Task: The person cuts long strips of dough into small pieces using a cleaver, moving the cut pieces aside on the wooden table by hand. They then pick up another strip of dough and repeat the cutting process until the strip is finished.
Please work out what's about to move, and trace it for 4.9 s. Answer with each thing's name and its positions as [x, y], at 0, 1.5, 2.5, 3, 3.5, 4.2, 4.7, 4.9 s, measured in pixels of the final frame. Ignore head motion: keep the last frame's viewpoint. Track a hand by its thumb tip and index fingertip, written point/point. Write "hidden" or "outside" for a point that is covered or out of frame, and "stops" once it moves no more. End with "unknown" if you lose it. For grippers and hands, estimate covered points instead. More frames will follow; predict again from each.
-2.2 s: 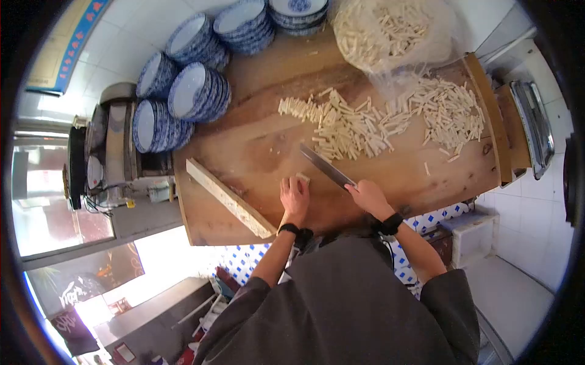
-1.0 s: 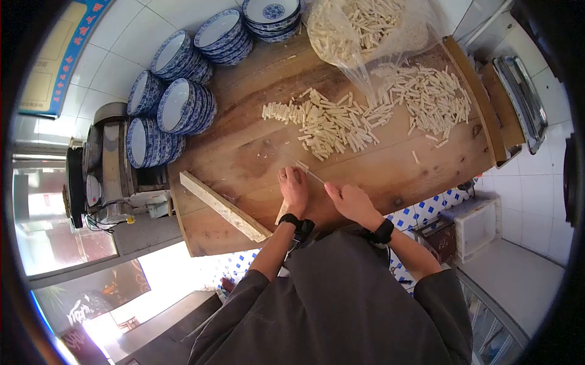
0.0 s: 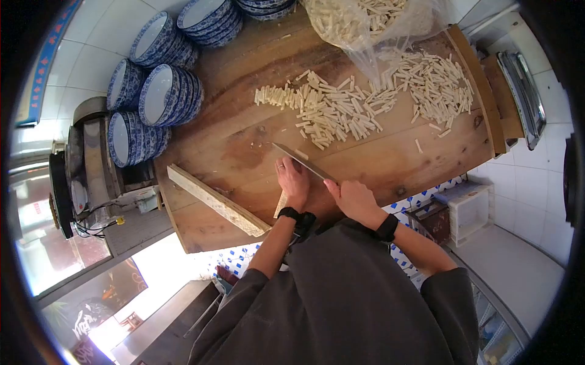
steel cleaver: [306, 164] [301, 163] [306, 168] [306, 168] [296, 158] [277, 147] [319, 131] [327, 129]
right hand: [326, 183]/[344, 197] [318, 181]/[340, 193] [324, 186]/[345, 197] [324, 186]/[345, 201] [308, 174]/[333, 190] [286, 160]/[304, 172] [338, 149]/[350, 166] [350, 150]/[365, 167]

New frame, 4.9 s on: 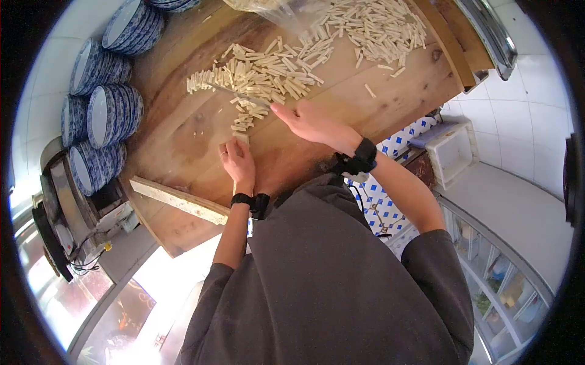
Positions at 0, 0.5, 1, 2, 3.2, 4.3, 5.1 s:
steel cleaver: [245, 97] [247, 136] [241, 141] [235, 139] [215, 128] [240, 145] [203, 131]
right hand: [272, 111]/[301, 125] [268, 144]/[296, 155] [264, 152]/[293, 160] [260, 151]/[289, 161] [232, 140]/[260, 148] [259, 157]/[290, 167] [223, 138]/[249, 146]

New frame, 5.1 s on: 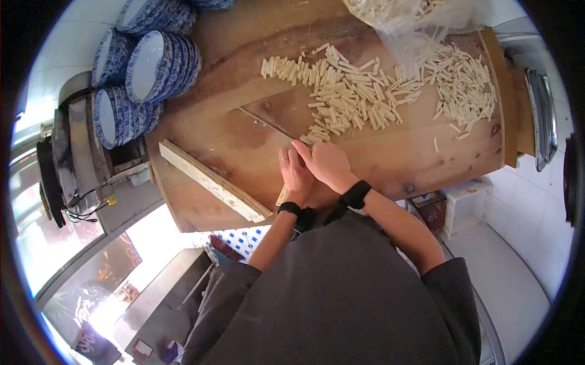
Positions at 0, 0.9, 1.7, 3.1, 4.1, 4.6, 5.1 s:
steel cleaver: [272, 127] [304, 157] [277, 138] [336, 141] [306, 168] [300, 163] [284, 148]
left hand: [305, 154]/[300, 151] [305, 158]/[298, 153] [303, 157]/[298, 157] [303, 195]/[287, 182] [296, 155]/[290, 157] [297, 160]/[294, 161] [300, 160]/[295, 162]
right hand: [296, 145]/[316, 160] [328, 180]/[348, 194] [295, 157]/[318, 171] [358, 159]/[370, 172] [335, 188]/[357, 196] [328, 185]/[352, 195] [303, 166]/[330, 179]

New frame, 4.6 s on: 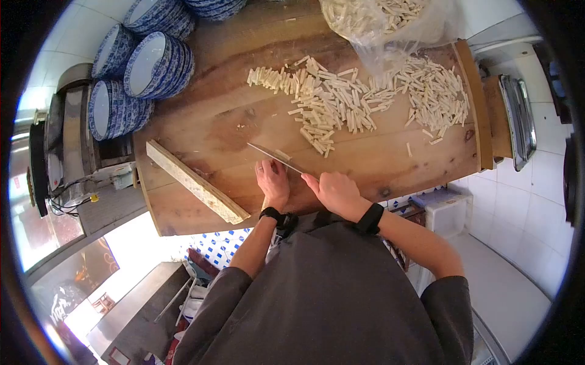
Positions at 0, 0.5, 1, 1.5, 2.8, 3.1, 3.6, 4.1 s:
steel cleaver: [279, 160] [264, 148] [267, 153] [283, 169] [251, 147] [262, 136] [277, 166] [282, 166]
right hand: [304, 179]/[328, 191] [282, 164]/[307, 178] [284, 168]/[308, 180] [303, 189]/[326, 200] [268, 163]/[290, 176] [286, 156]/[306, 172] [299, 184]/[325, 197] [303, 185]/[327, 200]

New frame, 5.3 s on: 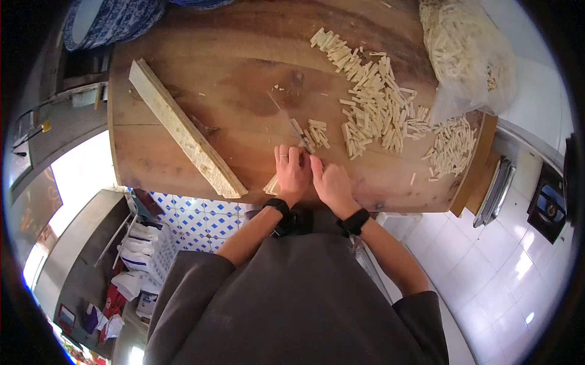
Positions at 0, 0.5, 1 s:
steel cleaver: [294, 128] [296, 124] [329, 160]
small bunch of cut dough pieces: [316, 134] [316, 134] [329, 135]
right hand: [310, 158]/[322, 176] [307, 157]/[318, 163] [334, 195]/[336, 205]

